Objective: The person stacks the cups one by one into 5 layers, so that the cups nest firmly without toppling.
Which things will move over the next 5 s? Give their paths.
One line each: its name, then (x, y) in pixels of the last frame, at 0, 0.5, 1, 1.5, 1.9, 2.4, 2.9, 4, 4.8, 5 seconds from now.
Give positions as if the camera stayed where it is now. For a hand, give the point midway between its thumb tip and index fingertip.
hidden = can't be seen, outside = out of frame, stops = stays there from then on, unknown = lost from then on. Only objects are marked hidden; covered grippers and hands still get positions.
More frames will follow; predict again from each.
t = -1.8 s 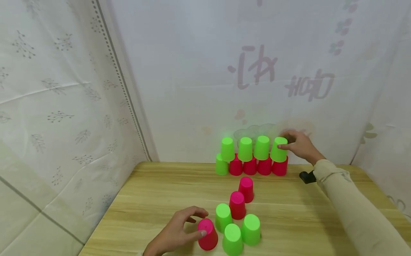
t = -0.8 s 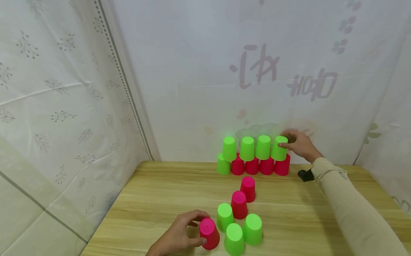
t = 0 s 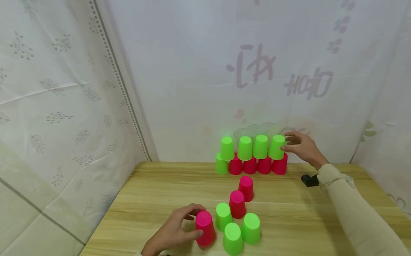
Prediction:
pink-red plastic cup: (205, 229) (203, 207) (213, 174) (224, 147) (234, 133) (237, 132) (238, 131) stops
green plastic cup: (251, 229) (251, 229) (251, 229) (251, 229) (252, 231) (251, 232) (251, 232) (258, 201) (260, 155) (261, 145)
left hand: (200, 222) (199, 202) (207, 169) (219, 141) (229, 127) (232, 125) (231, 126) (214, 160) (220, 206) (220, 211)
right hand: (279, 141) (281, 144) (260, 182) (247, 223) (244, 227) (245, 226) (246, 228) (255, 195) (257, 148) (257, 139)

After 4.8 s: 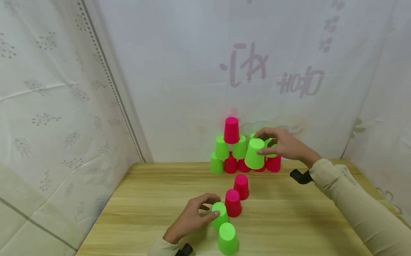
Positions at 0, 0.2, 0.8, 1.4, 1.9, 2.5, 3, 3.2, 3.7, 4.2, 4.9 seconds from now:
green plastic cup: (255, 154) (255, 144) (254, 129) stops
green plastic cup: (220, 215) (220, 216) (220, 215) (221, 216) (219, 213) (223, 191) (239, 165) (248, 150) (269, 132) (273, 126) (272, 127)
left hand: (215, 206) (215, 211) (216, 213) (217, 214) (215, 208) (218, 187) (231, 160) (241, 145) (263, 126) (267, 120) (264, 122)
right hand: (251, 147) (251, 137) (249, 122) (246, 121) (247, 119) (264, 127) (263, 163) (255, 176) (251, 188) (250, 191) (252, 194)

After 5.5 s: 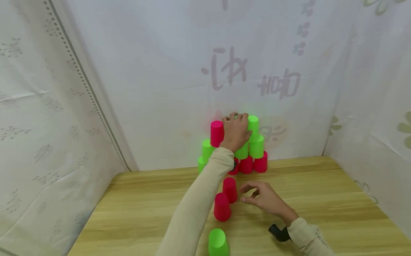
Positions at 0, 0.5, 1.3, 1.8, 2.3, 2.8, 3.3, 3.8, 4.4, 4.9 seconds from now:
pink-red plastic cup: (230, 189) (230, 189) (229, 189) (231, 180) (235, 157) (239, 129) (243, 110) stops
pink-red plastic cup: (222, 207) (222, 207) (221, 207) (221, 207) (221, 208) (221, 208) (220, 209) (217, 200) (214, 150) (221, 117)
left hand: (244, 123) (234, 126) (217, 201) (219, 206) (219, 206) (218, 207) (218, 208) (215, 198) (211, 145) (215, 111)
right hand: (235, 197) (233, 189) (221, 187) (224, 175) (229, 152) (234, 121) (237, 100) (237, 100) (250, 104) (236, 171)

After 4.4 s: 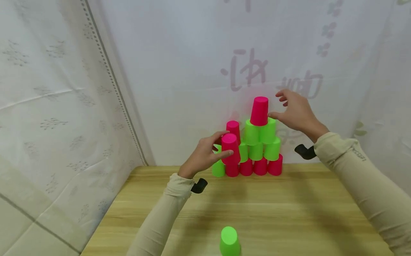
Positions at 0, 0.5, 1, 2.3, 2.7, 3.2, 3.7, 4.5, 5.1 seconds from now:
pink-red plastic cup: (231, 149) (238, 117) (240, 110) stops
green plastic cup: (230, 242) (230, 242) (230, 242) (228, 239) (228, 237) (235, 208) (248, 158) (255, 90) (255, 86)
left hand: (228, 144) (233, 111) (235, 103) (219, 119) (207, 160) (215, 197) (218, 215) (222, 229) (225, 230)
right hand: (268, 106) (252, 170) (223, 234) (221, 240) (221, 233) (230, 202) (241, 151) (249, 78) (251, 73)

